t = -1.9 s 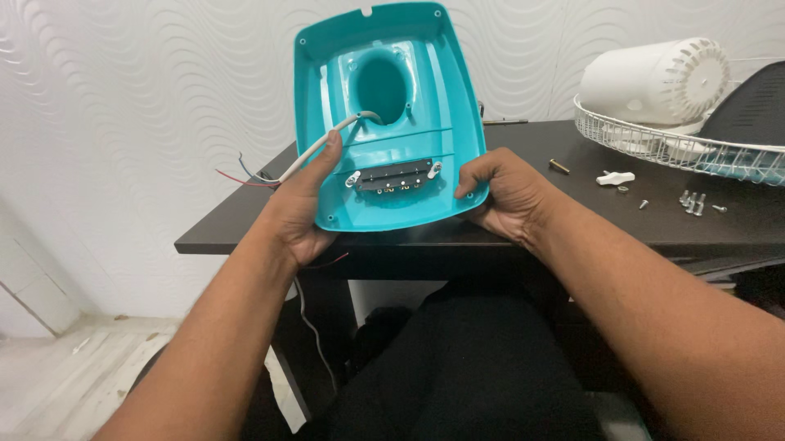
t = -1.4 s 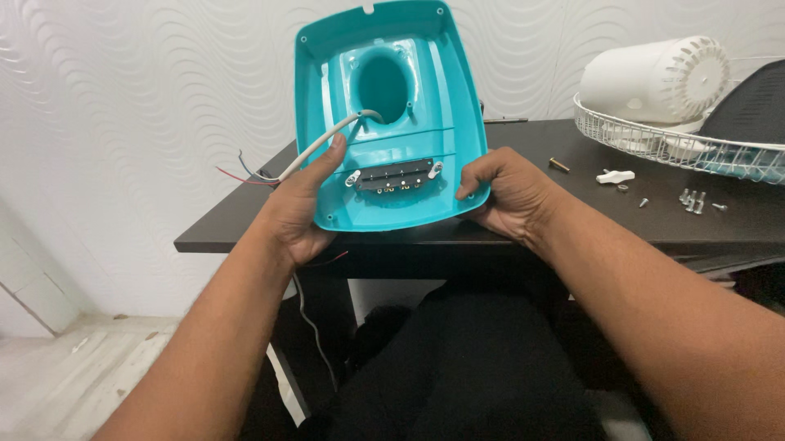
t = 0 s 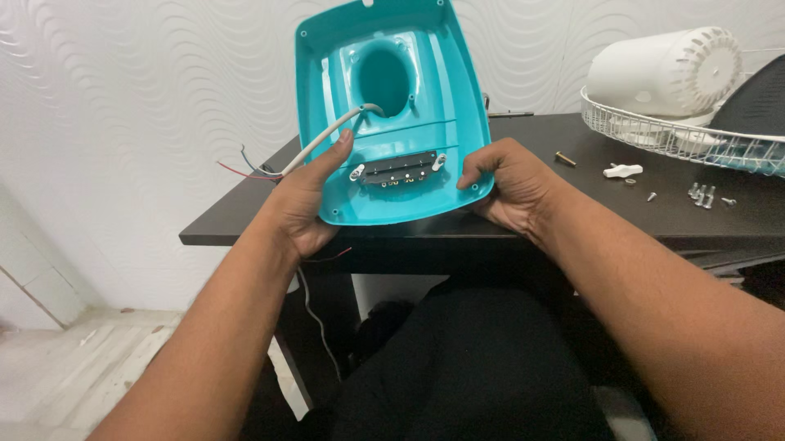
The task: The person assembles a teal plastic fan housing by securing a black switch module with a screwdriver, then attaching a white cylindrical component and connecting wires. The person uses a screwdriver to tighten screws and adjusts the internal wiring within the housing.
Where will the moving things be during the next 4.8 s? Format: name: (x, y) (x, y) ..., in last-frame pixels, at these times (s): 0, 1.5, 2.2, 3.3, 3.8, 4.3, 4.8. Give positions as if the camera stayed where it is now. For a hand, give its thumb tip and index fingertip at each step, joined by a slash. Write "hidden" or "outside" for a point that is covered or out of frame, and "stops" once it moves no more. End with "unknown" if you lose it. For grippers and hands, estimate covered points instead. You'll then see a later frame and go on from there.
teal plastic fan base with stand: (389, 115) (386, 114) (342, 133) (343, 111) (309, 110) (282, 124) (286, 125)
yellow-handled screwdriver: hidden hidden (469, 179) hidden (451, 171) (458, 158) (458, 149)
white cylindrical capacitor with wires: (292, 281) (295, 282) (244, 280) (269, 283) (251, 292) (215, 287) hidden
left hand: (352, 132)/(366, 138) (337, 125)/(356, 129) (284, 147)/(256, 184) (372, 236)/(302, 141) (326, 204)/(287, 195) (260, 195)/(253, 188) (234, 162)/(205, 123)
right hand: (464, 178)/(436, 147) (450, 172)/(427, 153) (457, 136)/(437, 170) (430, 156)/(406, 161) (452, 155)/(413, 158) (447, 170)/(439, 150) (457, 185)/(458, 176)

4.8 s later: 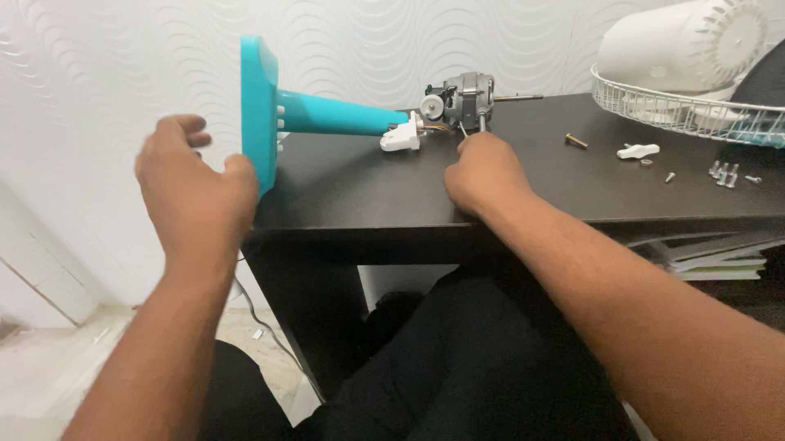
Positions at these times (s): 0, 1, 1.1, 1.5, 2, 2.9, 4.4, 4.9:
teal plastic fan base with stand: (282, 113) (259, 123) (255, 123) (241, 124) (226, 129) (231, 118) (229, 102) (233, 102)
white plastic neck joint: (401, 135) (389, 135) (393, 132) (406, 126) (409, 124) (418, 116) (424, 120) (429, 113)
grey metal fan motor: (464, 100) (464, 100) (464, 100) (445, 96) (446, 98) (448, 99) (446, 110) (451, 109)
left hand: (229, 153)/(197, 113) (325, 88)/(320, 103) (332, 92)/(324, 107) (332, 99)/(330, 112) (328, 101)/(326, 112) (334, 98)/(332, 104) (337, 104)/(329, 98) (340, 99)/(333, 89)
right hand: (464, 171)/(466, 162) (404, 131)/(414, 104) (414, 131)/(427, 116) (435, 125)/(434, 115) (424, 123)/(429, 110) (415, 134)/(432, 121) (418, 120)/(427, 129) (424, 112)/(426, 122)

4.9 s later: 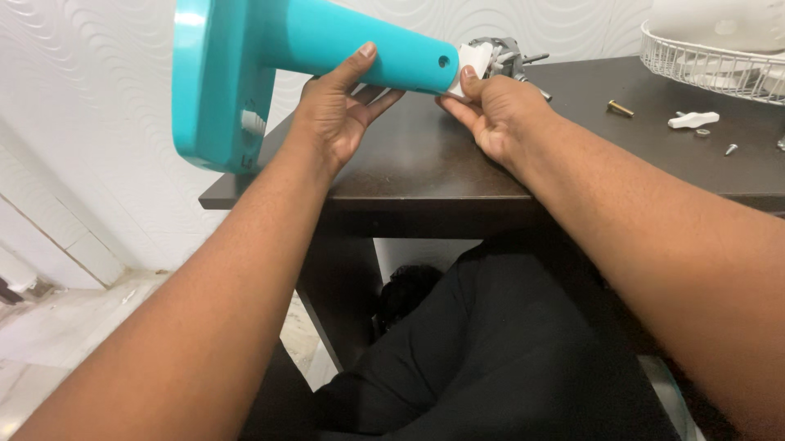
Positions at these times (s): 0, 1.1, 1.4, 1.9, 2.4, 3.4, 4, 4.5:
teal plastic fan base with stand: (258, 55) (237, 56) (240, 66) (241, 70) (225, 50) (236, 73) stops
white plastic neck joint: (472, 65) (457, 69) (460, 61) (466, 65) (469, 60) (467, 63) (450, 90) (446, 84)
grey metal fan motor: (500, 58) (499, 49) (494, 44) (496, 44) (500, 44) (499, 41) (496, 50) (494, 49)
left hand: (373, 51)/(362, 44) (349, 36)/(348, 52) (343, 40)/(346, 70) (354, 69)/(320, 73) (413, 95)/(407, 56) (416, 109)/(418, 94) (410, 97)/(409, 89) (407, 104)/(406, 97)
right hand: (462, 70)/(462, 83) (468, 60)/(465, 73) (479, 51)/(476, 68) (487, 45)/(483, 69) (492, 46)/(484, 70) (491, 46)/(481, 63) (461, 84)/(466, 93) (464, 78)/(470, 94)

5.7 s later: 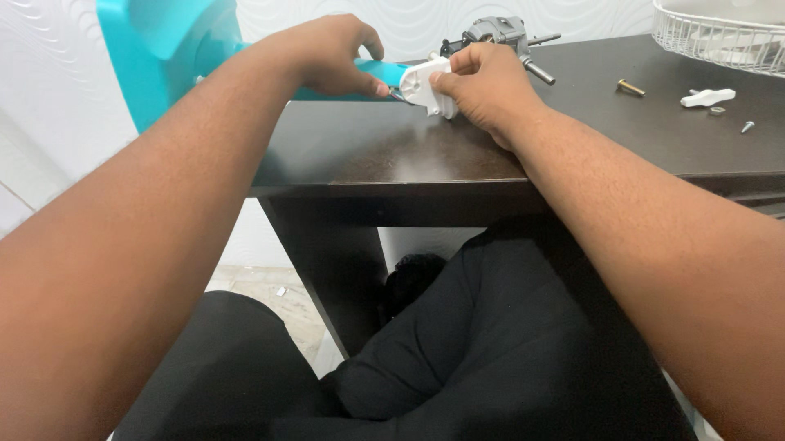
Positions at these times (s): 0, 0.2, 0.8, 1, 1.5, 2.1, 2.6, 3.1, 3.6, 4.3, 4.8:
teal plastic fan base with stand: (190, 51) (182, 44) (197, 48) (198, 50) (217, 50) (208, 48) (186, 56) (186, 56) (192, 57) (175, 54) (169, 49)
white plastic neck joint: (428, 86) (437, 77) (452, 71) (451, 69) (469, 56) (469, 60) (458, 52) (468, 33) (464, 55) (455, 58) (454, 56)
left hand: (378, 98)/(370, 51) (378, 87)/(369, 33) (389, 91)/(379, 24) (392, 87)/(382, 20) (408, 95)/(408, 37) (411, 79)/(403, 38) (396, 73)/(384, 36) (389, 65)/(386, 29) (411, 88)/(374, 70) (409, 71)/(371, 65) (411, 63)/(381, 56)
right hand: (434, 77)/(442, 78) (446, 63)/(453, 67) (458, 54)/(467, 55) (456, 53)/(461, 59) (472, 44)/(484, 47) (488, 43)/(489, 48) (468, 66)/(474, 19) (473, 46)/(488, 9) (479, 69)/(469, 43) (449, 70)/(455, 53) (456, 67)/(444, 53)

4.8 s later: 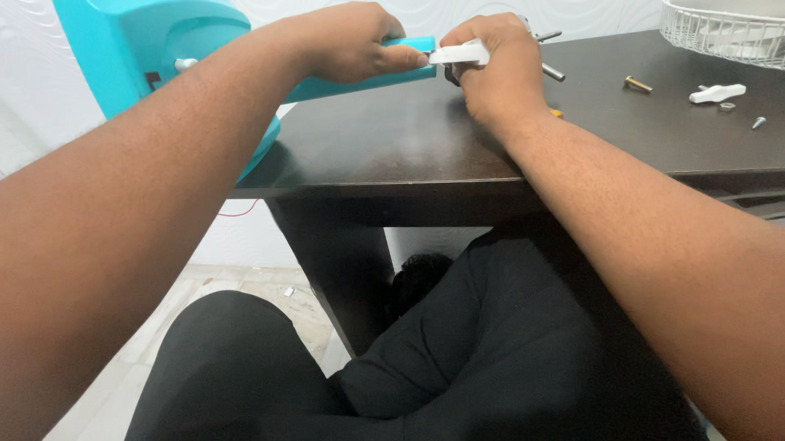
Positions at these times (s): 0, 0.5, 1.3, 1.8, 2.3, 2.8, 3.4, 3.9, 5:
teal plastic fan base with stand: (174, 51) (162, 47) (149, 31) (156, 36) (169, 56) (197, 70) (195, 60) (215, 99) (331, 64)
white plastic neck joint: (460, 54) (454, 50) (459, 50) (471, 46) (463, 41) (462, 40) (453, 51) (439, 60) (471, 70)
grey metal fan motor: hidden (515, 35) (516, 35) (510, 32) (503, 29) (497, 28) (491, 28) (488, 24) (498, 48)
left hand: (416, 61)/(386, 55) (425, 50)/(394, 47) (418, 37)/(387, 57) (419, 37)/(395, 57) (425, 47)/(389, 44) (418, 70)/(434, 54) (383, 102)/(354, 56) outside (489, 91)/outside
right hand: (463, 65)/(450, 51) (465, 71)/(460, 44) (452, 74)/(464, 39) (471, 60)/(476, 29) (474, 31)/(477, 52) (476, 31)/(479, 42) (468, 42)/(469, 46) (462, 56)/(463, 59) (589, 41)/(581, 43)

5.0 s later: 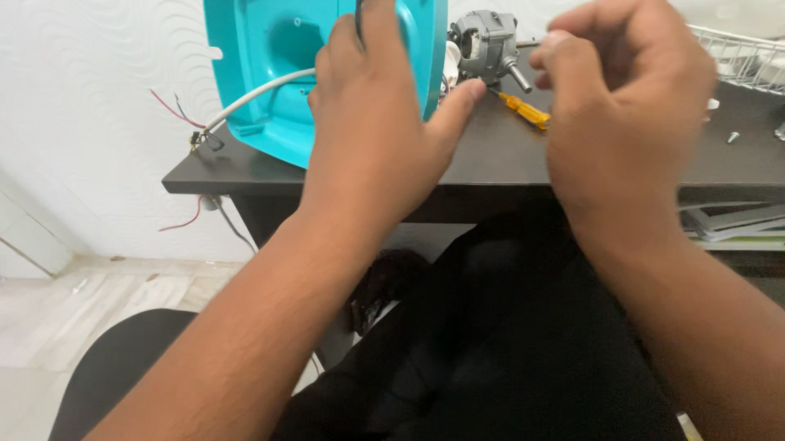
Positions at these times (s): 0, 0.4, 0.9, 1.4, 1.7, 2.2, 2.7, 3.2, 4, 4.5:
teal plastic fan base with stand: (313, 61) (336, 81) (308, 66) (324, 75) (386, 67) (372, 47) stops
white cylindrical capacitor with wires: (210, 202) (220, 204) (226, 206) (250, 182) (329, 130) (407, 166) (432, 146) (428, 137) (394, 183) (370, 131)
left hand: (471, 92)/outside (272, 120)/(245, 75) (219, 139)/(216, 133) (251, 50)/(247, 53) outside (327, 68)/(342, 37) (369, 116)/(358, 33) (364, 106)/(349, 15) (331, 97)/(348, 59) (302, 66)/(332, 40)
right hand: (565, 47)/(557, 48) (434, 80)/(465, 66) (393, 139)/(422, 113) (414, 116)/(426, 115) (457, 65)/(456, 45) (563, 5)/(614, 6) outside (444, 63)/(477, 64) (431, 152)/(427, 124) (364, 161)/(382, 127)

